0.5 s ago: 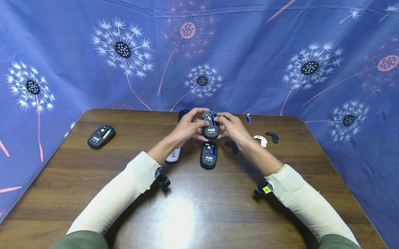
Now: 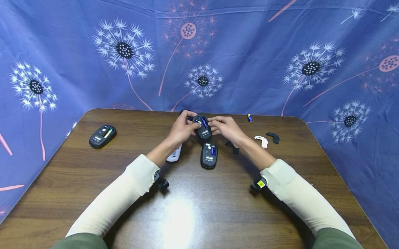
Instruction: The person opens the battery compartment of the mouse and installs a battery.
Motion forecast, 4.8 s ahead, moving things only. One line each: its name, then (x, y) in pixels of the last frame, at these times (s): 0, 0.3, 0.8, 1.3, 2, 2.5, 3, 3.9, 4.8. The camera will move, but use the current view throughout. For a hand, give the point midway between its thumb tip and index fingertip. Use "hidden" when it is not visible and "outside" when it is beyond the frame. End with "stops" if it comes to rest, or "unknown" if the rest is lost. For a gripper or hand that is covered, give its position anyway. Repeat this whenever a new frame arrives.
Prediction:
black wireless mouse: (203, 128) (195, 130) (192, 141) (193, 147) stops
black wireless mouse: (183, 114) (183, 114) (183, 114) (183, 114) (183, 114) (183, 114) (185, 118) (190, 121) (201, 122)
left hand: (201, 120) (196, 120) (195, 132) (196, 138) (192, 130) (184, 117) (184, 121) (189, 119) (201, 118)
right hand: (212, 121) (204, 124) (200, 132) (202, 137) (202, 135) (197, 120) (193, 121) (199, 120) (210, 118)

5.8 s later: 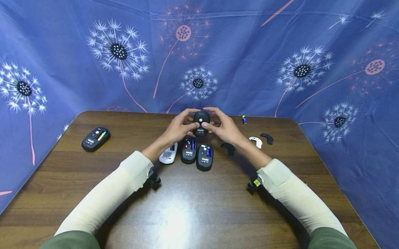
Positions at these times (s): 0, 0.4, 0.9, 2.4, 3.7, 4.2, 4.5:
black wireless mouse: (201, 124) (201, 125) (200, 125) (202, 126) (197, 132) (196, 135) (196, 135)
black battery cover: (203, 115) (202, 116) (203, 114) (220, 129) (222, 133) stops
left hand: (203, 117) (202, 119) (201, 117) (202, 119) (198, 124) (197, 127) (196, 127)
right hand: (207, 117) (204, 119) (205, 117) (225, 130) (245, 116) (246, 118) (246, 120)

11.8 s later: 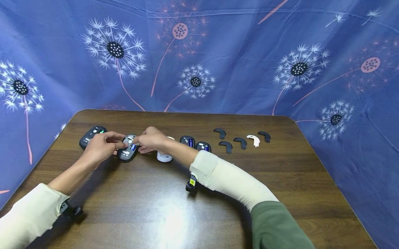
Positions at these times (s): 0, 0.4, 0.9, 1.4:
left hand: (128, 141) (121, 141) (118, 138) (138, 126)
right hand: (135, 144) (131, 146) (132, 145) (144, 138)

